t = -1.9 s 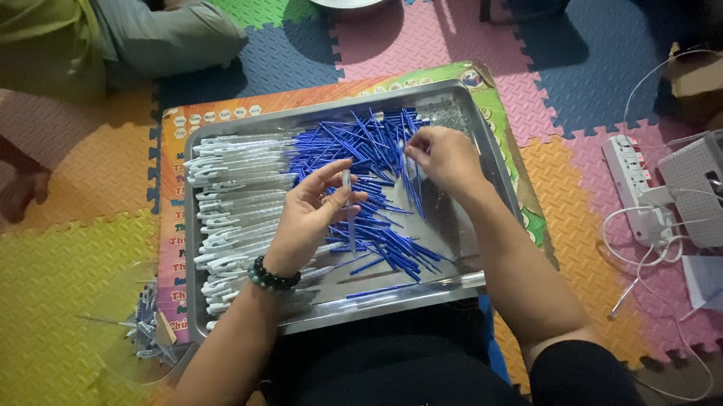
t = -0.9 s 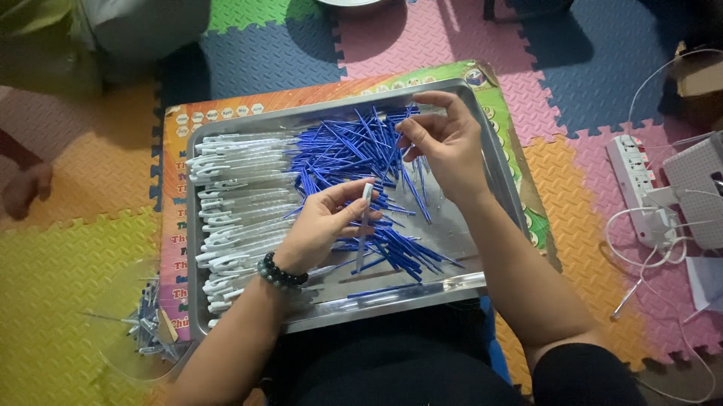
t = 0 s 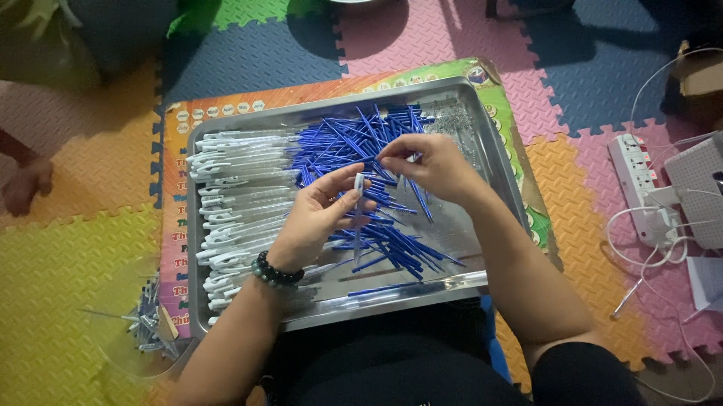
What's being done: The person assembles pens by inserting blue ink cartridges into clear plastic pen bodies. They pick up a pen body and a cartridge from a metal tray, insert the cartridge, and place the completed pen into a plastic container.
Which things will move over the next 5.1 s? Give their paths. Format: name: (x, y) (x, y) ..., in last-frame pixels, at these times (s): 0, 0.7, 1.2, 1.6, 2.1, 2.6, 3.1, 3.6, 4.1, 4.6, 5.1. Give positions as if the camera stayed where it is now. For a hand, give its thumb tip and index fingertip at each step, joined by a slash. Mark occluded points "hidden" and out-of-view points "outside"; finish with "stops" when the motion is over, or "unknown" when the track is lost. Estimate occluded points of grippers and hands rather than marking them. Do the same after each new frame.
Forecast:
clear pen body with white clip: (358, 214) (337, 193) (352, 202) (355, 205) (359, 206) (361, 211) (353, 206) (362, 213) (365, 220) stops
blue ink cartridge: hidden hidden hidden (375, 167) (376, 166) (374, 164) (363, 179) (380, 154) (374, 161) (374, 173) (374, 177)
left hand: (359, 193)/(361, 165) (328, 171)/(326, 149) (348, 182)/(348, 163) (352, 184)/(351, 161) (354, 185)/(356, 163) (360, 190)/(363, 167) (357, 188)/(356, 163) (361, 192)/(365, 168) (368, 199)/(373, 178) stops
right hand: (383, 163)/(380, 158) (390, 185)/(388, 179) (372, 188)/(355, 164) (374, 174)/(363, 151) (377, 153)/(375, 142) (375, 159)/(372, 138) (367, 186)/(359, 161) (379, 144)/(380, 130) (366, 164)/(369, 140) (372, 156)/(375, 152) (373, 153)/(378, 154)

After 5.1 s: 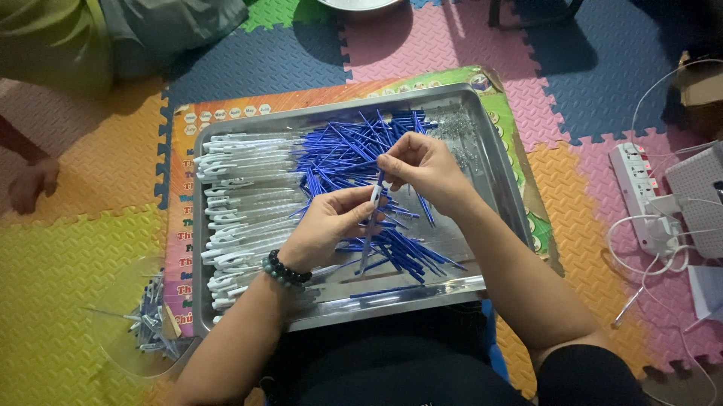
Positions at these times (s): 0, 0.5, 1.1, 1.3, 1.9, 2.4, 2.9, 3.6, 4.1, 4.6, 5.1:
blue ink cartridge: (380, 182) (379, 178) (379, 178) (379, 179) (377, 183) (371, 207) (370, 227) (370, 234) (365, 222) (364, 229) (365, 232)
left hand: (376, 205)/(382, 185) (373, 204)/(380, 185) (372, 202)/(381, 184) (372, 203)/(381, 184) (371, 204)/(380, 185) (371, 203)/(379, 185) (374, 209)/(384, 194) (377, 213)/(388, 199) (368, 202)/(378, 189) (369, 203)/(377, 192) (372, 206)/(378, 197)
right hand: (379, 158)/(384, 159) (380, 158)/(375, 154) (383, 160)/(373, 155) (382, 160)/(376, 155) (381, 164)/(377, 163) (370, 180)/(371, 179) (371, 176)/(376, 190) (366, 179)/(388, 201) (377, 167)/(373, 169) (373, 175)/(377, 181) (373, 178)/(380, 188)

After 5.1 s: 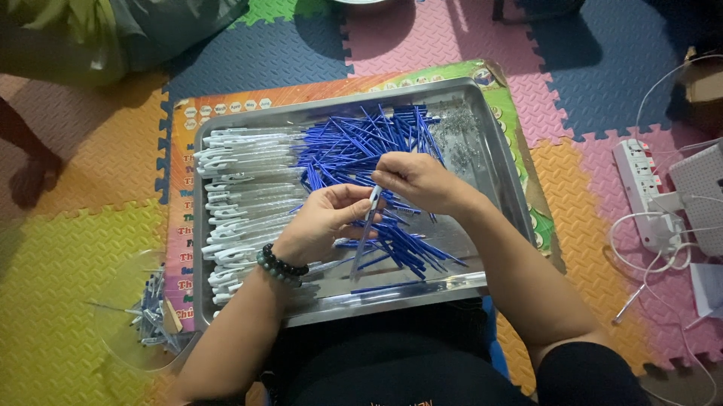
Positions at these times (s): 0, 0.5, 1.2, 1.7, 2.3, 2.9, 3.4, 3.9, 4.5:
clear pen body with white clip: (366, 229) (366, 231) (365, 229) (295, 181) (127, 314) hidden hidden hidden hidden
clear pen body with white clip: hidden hidden hidden hidden hidden (258, 197) (307, 183) (360, 195) (371, 210)
left hand: (373, 203)/(380, 193) (377, 204)/(381, 195) (373, 203)/(378, 194) (289, 182)/(279, 138) (117, 299)/(92, 290) (224, 211)/(248, 202) (292, 199)/(305, 183) (363, 181)/(361, 159) (371, 199)/(378, 174)
right hand: (375, 175)/(382, 184) (377, 175)/(383, 187) (375, 172)/(380, 189) (441, 154)/(444, 151) (440, 190)/(450, 191) (429, 170)/(425, 158) (409, 159)/(403, 145) (385, 171)/(387, 157) (384, 162)/(388, 149)

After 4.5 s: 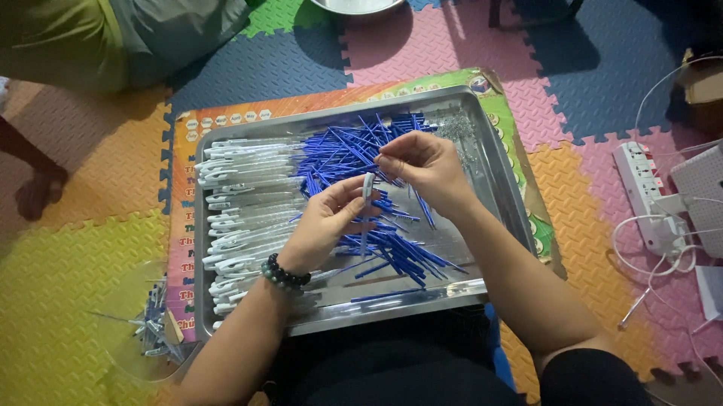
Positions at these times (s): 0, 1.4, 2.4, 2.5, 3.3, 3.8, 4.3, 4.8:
clear pen body with white clip: (366, 212) (365, 214) (368, 220) (366, 218) (332, 190) (334, 191) (339, 194) (340, 195)
left hand: (365, 201)/(372, 176) (363, 201)/(367, 176) (369, 210)/(376, 184) (367, 207)/(373, 180) (319, 177)/(317, 153) (322, 177)/(321, 153) (326, 179)/(326, 154) (330, 181)/(331, 155)
right hand: (376, 164)/(381, 151) (401, 157)/(408, 155) (378, 174)/(378, 150) (383, 172)/(379, 167) (383, 241)/(382, 235) (425, 174)/(425, 170) (429, 164)/(429, 160) (421, 183)/(419, 176)

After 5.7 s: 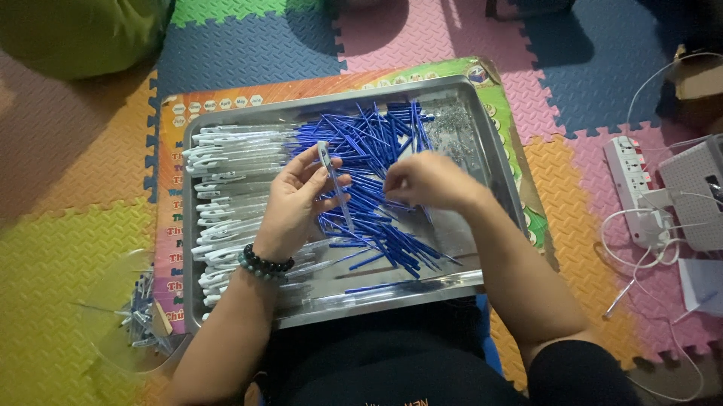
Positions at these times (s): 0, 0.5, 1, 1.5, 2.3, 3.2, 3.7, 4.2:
clear pen body with white clip: (337, 185) (338, 188) (362, 211) (360, 212) (349, 209) (352, 212) (94, 224) (118, 332)
blue ink cartridge: hidden hidden (385, 152) (381, 159) (365, 173) (354, 207) (113, 234) (126, 335)
left hand: (324, 169)/(325, 143) (330, 172)/(330, 147) (364, 201)/(369, 172) (363, 201)/(370, 172) (356, 191)/(364, 176) (356, 196)/(367, 179) (67, 210)/outside (107, 320)/(75, 319)
right hand: (386, 194)/(387, 194) (370, 197)/(372, 193) (379, 147)/(382, 123) (374, 154)/(378, 135) (373, 160)/(367, 157) (371, 164)/(366, 163) (418, 157)/(420, 157) (412, 171)/(420, 176)

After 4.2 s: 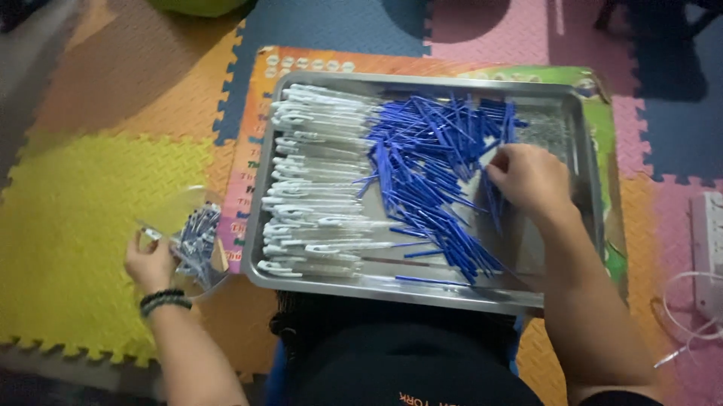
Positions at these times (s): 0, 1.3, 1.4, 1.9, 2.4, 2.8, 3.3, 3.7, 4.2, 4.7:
clear pen body with white clip: hidden hidden hidden (304, 192) (285, 182) (383, 140) (440, 191) (436, 195) (433, 187) (435, 186)
left hand: (166, 237)/(139, 227) (319, 176)/(324, 185) (305, 191)/(312, 196) (294, 202)/(292, 196) (277, 190)/(269, 181) (378, 138)/(378, 127) (451, 190)/(447, 153) (451, 195)/(450, 161) (448, 185)/(447, 151) (440, 178)/(443, 146)
right hand: (490, 167)/(497, 175) (493, 162)/(488, 150) (494, 161)/(489, 151) (487, 160)/(485, 154) (488, 156)/(484, 149) (480, 156)/(475, 143) (472, 144)/(479, 130) (464, 154)/(470, 144) (496, 146)/(497, 143) (487, 183)/(497, 184)

